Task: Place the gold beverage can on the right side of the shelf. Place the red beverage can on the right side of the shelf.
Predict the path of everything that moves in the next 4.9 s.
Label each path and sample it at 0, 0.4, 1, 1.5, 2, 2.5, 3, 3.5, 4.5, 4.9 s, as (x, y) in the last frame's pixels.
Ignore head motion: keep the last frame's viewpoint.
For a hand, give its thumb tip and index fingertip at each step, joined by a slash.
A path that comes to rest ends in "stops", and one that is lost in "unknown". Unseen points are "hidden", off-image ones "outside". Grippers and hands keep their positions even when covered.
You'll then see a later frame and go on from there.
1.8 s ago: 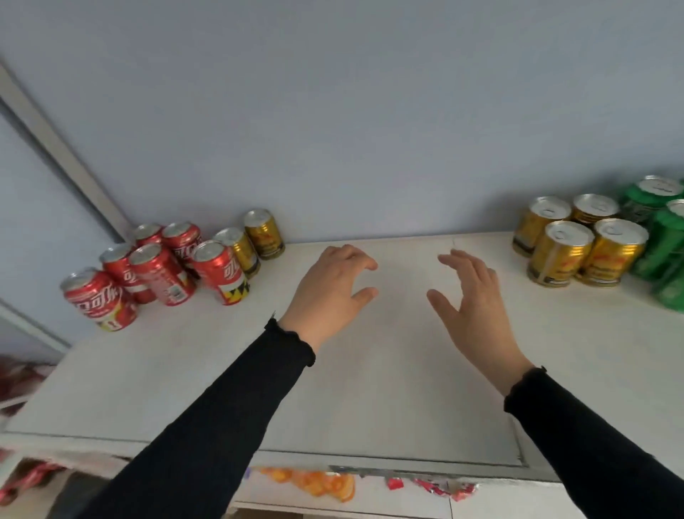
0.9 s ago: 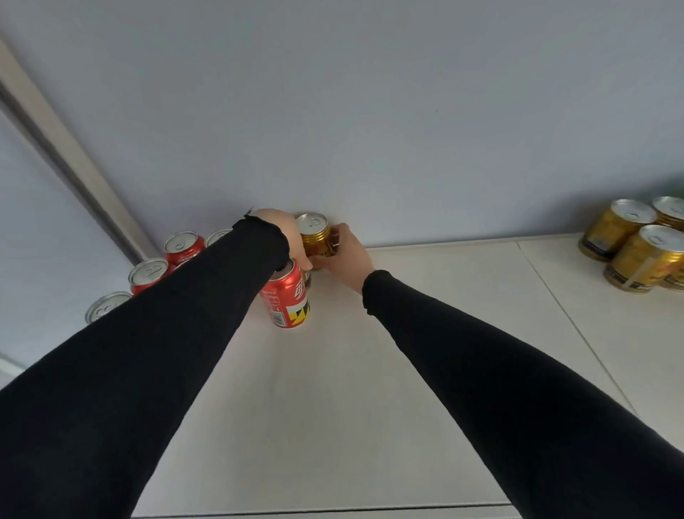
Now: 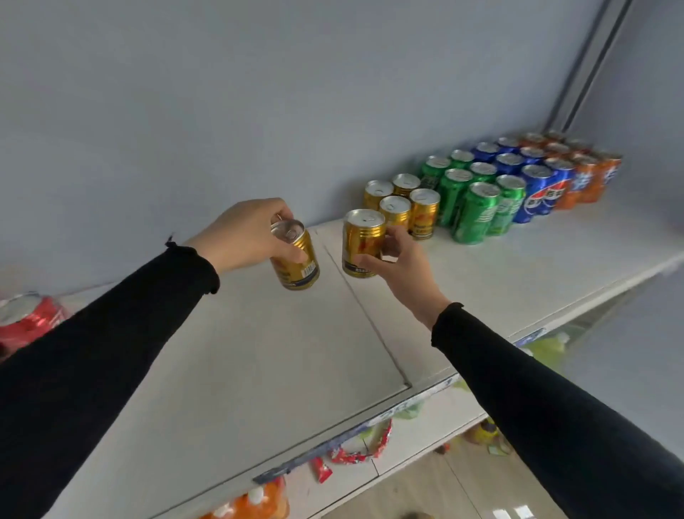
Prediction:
gold beverage can: (294, 257) (414, 247) (409, 243) stops
gold beverage can: (363, 243) (458, 232) (449, 230) stops
red Coca-Cola can: outside outside outside outside outside outside outside outside (298, 216) (303, 217)
red Coca-Cola can: (29, 321) (29, 321) (29, 321) (29, 321) (29, 321) (29, 321) (25, 343) (35, 351) (340, 214) (340, 206)
left hand: (306, 257)/(297, 227) (437, 239)/(407, 221) (424, 246)/(408, 217) (400, 264)/(378, 238) (83, 434)/(58, 405) outside outside outside (316, 231)/(291, 213) (321, 232)/(295, 211)
right hand: (356, 259)/(375, 233) (448, 250)/(460, 221) (449, 248)/(463, 234) (441, 257)/(454, 255) (181, 375)/(187, 341) (30, 390)/(66, 331) (17, 383)/(49, 320) (19, 392)/(61, 343) (330, 234)/(345, 216) (329, 228)/(345, 207)

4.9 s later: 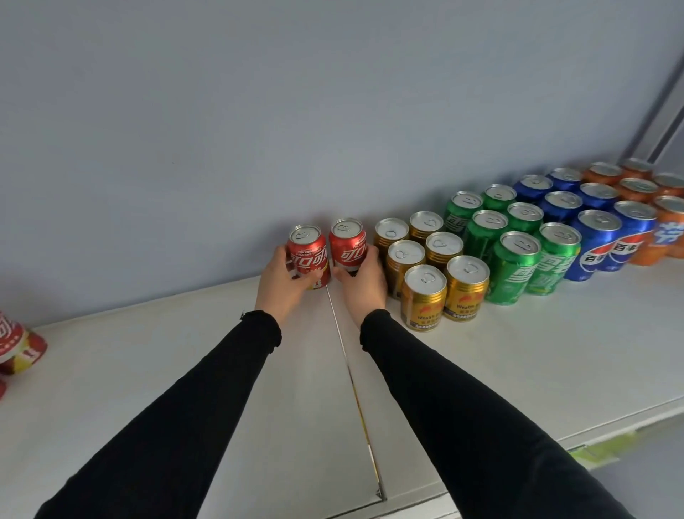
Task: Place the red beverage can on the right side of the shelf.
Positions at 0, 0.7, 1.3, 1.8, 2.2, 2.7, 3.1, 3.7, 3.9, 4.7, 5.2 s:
red Coca-Cola can: outside outside outside outside outside (26, 377) (287, 306) (315, 280) (317, 280) (315, 273) (315, 273)
red Coca-Cola can: outside outside outside outside outside (126, 362) (346, 297) (359, 271) stops
red Coca-Cola can: (15, 345) (15, 345) (15, 345) (15, 345) (15, 345) (15, 345) (15, 345) (15, 345) (15, 345) (15, 345) (5, 334)
left hand: (323, 274)/(299, 248) (190, 366)/(183, 338) outside outside outside (46, 396)/(25, 346) (303, 322)/(279, 282) (329, 293)/(305, 257) (329, 294)/(303, 257) (78, 384)/(69, 356) outside
right hand: (333, 269)/(355, 246) (243, 347)/(249, 313) outside outside outside (107, 395)/(137, 346) (339, 317)/(359, 283) (346, 293)/(374, 259) (348, 292)/(377, 255) (165, 371)/(170, 336) outside/(26, 318)

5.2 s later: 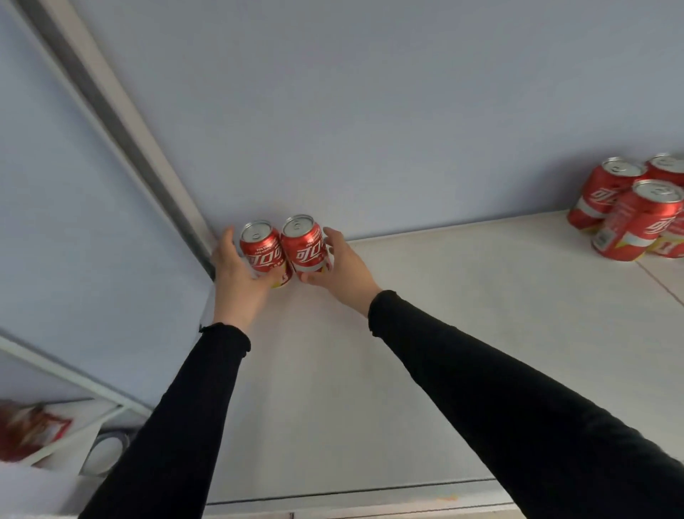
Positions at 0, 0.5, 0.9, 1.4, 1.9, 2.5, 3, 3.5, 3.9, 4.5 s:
red Coca-Cola can: (603, 193) (603, 193) (603, 193) (603, 193) (603, 193) (603, 193) (603, 193) (603, 193) (613, 173) (612, 174)
red Coca-Cola can: (638, 220) (638, 220) (638, 220) (638, 220) (638, 220) (638, 220) (648, 198) stops
red Coca-Cola can: (673, 235) (673, 235) (673, 235) (673, 235) (673, 235) (673, 235) outside outside stops
red Coca-Cola can: (265, 253) (300, 251) (535, 268) outside outside outside outside stops
red Coca-Cola can: (305, 247) (349, 245) (619, 259) outside outside outside outside stops
left hand: (287, 271)/(241, 231) (325, 269)/(289, 228) (558, 299)/(520, 234) outside outside outside outside/(647, 183) (676, 157)/(632, 150) (644, 166)/(612, 162) outside
right hand: (302, 278)/(324, 234) (339, 275)/(357, 242) (587, 288)/(629, 249) outside outside outside outside outside (673, 164)/(657, 159) outside

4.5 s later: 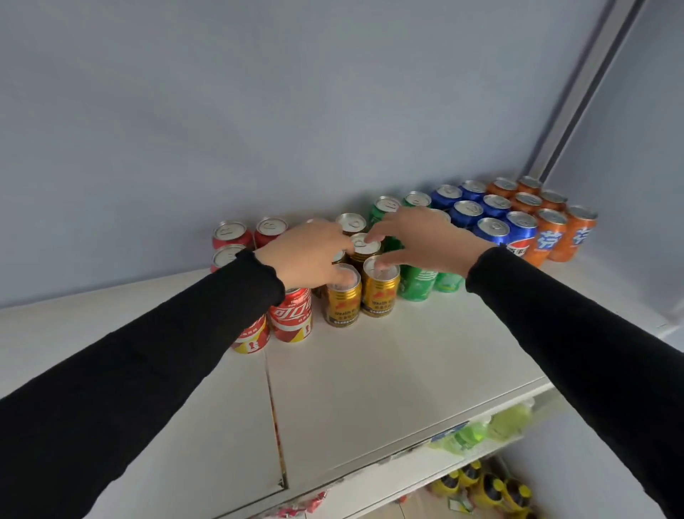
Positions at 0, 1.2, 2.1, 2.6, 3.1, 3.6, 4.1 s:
left hand: (355, 277)/(350, 256) (342, 259)/(329, 248) (328, 236)/(313, 226) (389, 218)/(381, 199) (445, 259)/(431, 235) (440, 259)/(436, 236) (424, 211)/(414, 197)
right hand: (374, 262)/(367, 242) (356, 254)/(355, 238) (341, 233)/(343, 217) (402, 205)/(399, 195) (466, 249)/(458, 221) (468, 255)/(454, 240) (469, 208)/(454, 197)

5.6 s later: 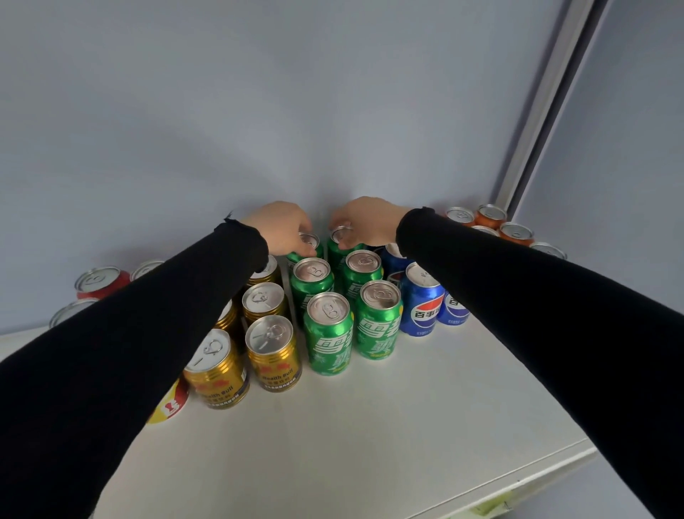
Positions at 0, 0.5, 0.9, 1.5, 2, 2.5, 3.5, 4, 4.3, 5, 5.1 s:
left hand: (315, 249)/(303, 236) (383, 244)/(375, 222) (444, 296)/(419, 282) (437, 269)/(428, 246) (417, 259)/(396, 250) (403, 219)/(392, 208) (463, 218)/(445, 205) (521, 273)/(504, 260) (533, 278)/(509, 263) (500, 247)/(479, 243) (501, 247)/(483, 244)
right hand: (341, 245)/(335, 229) (416, 222)/(408, 207) (461, 280)/(450, 259) (475, 263)/(461, 247) (439, 250)/(431, 231) (441, 219)/(434, 212) (492, 208)/(482, 196) (541, 259)/(537, 247) (548, 270)/(539, 248) (510, 238)/(507, 229) (510, 241)/(505, 230)

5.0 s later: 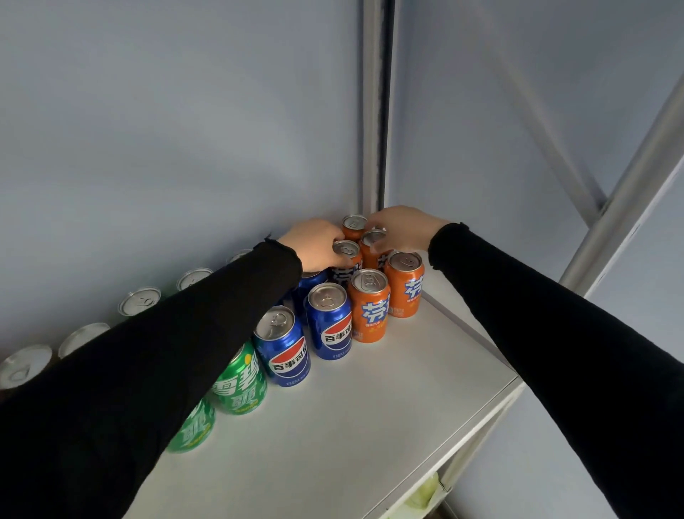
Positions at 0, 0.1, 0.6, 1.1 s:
left hand: (357, 260)/(341, 258) (359, 260)/(342, 260) (329, 213)/(319, 211) (331, 236)/(318, 227)
right hand: (369, 248)/(368, 237) (371, 250)/(368, 238) (372, 214)/(370, 205) (351, 228)/(345, 214)

